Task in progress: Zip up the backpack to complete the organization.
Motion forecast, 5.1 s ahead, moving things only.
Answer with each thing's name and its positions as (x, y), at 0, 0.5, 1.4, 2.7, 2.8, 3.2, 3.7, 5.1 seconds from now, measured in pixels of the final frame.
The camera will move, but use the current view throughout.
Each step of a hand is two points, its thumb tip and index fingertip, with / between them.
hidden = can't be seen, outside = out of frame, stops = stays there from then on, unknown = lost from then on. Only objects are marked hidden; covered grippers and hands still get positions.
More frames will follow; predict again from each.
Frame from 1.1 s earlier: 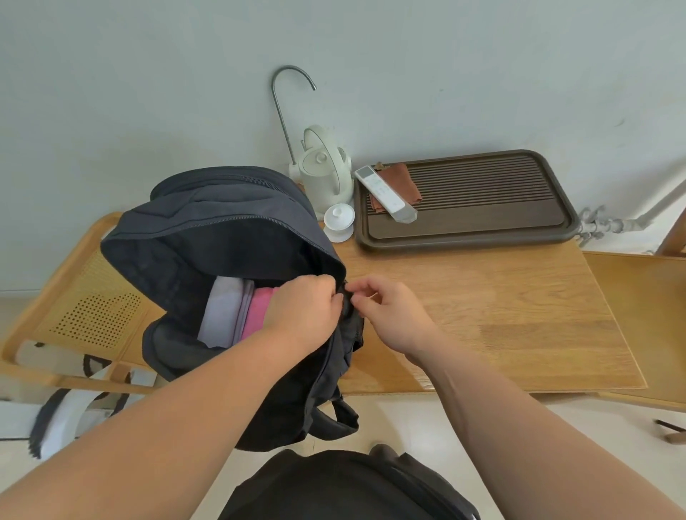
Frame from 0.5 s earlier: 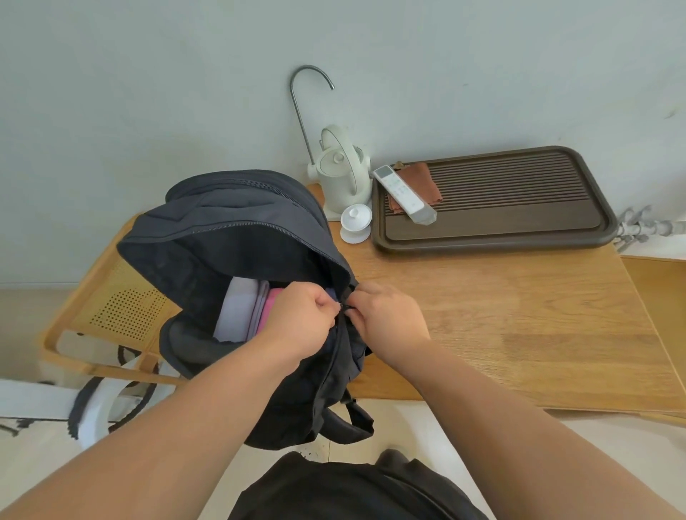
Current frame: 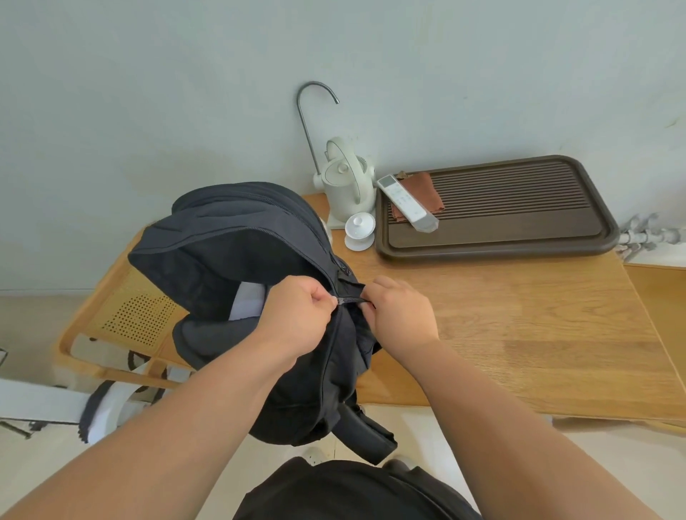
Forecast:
black backpack: (266, 306) (264, 303) (252, 302) (252, 306) (254, 305) (244, 311) (234, 307) (182, 307)
left hand: (330, 294)/(333, 309) (318, 304)/(328, 311) (308, 271)/(312, 282) (303, 283)/(308, 301) (290, 279)/(294, 299) (264, 259)/(269, 276) (231, 230)/(233, 250) (167, 272)/(170, 287)
right hand: (362, 301)/(366, 302) (338, 310)/(339, 300) (346, 286)/(348, 287) (326, 289)/(341, 284) (343, 273)/(355, 272) (294, 274)/(292, 261) (290, 244)/(289, 242) (190, 287)/(208, 282)

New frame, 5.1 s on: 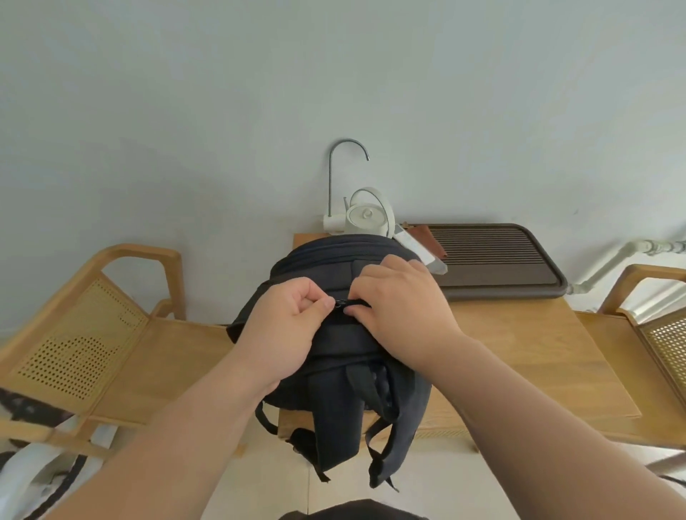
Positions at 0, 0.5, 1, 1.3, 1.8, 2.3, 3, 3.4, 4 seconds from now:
black backpack: (338, 327) (341, 322) (338, 325) (342, 329) (339, 326) (349, 325) (353, 324) (356, 325) (337, 346)
left hand: (328, 293)/(334, 307) (295, 299)/(300, 313) (295, 293)/(300, 309) (264, 309)/(263, 327) (253, 319)/(254, 335) (248, 337)/(249, 351) (239, 332)/(241, 342) (235, 343)/(240, 351) (355, 311)/(339, 252)
right hand: (344, 308)/(355, 304) (288, 327)/(300, 289) (310, 301)/(330, 306) (331, 288)/(346, 297) (276, 321)/(291, 327) (247, 345)/(264, 328) (280, 302)/(291, 314) (261, 333)/(269, 336) (337, 295)/(358, 255)

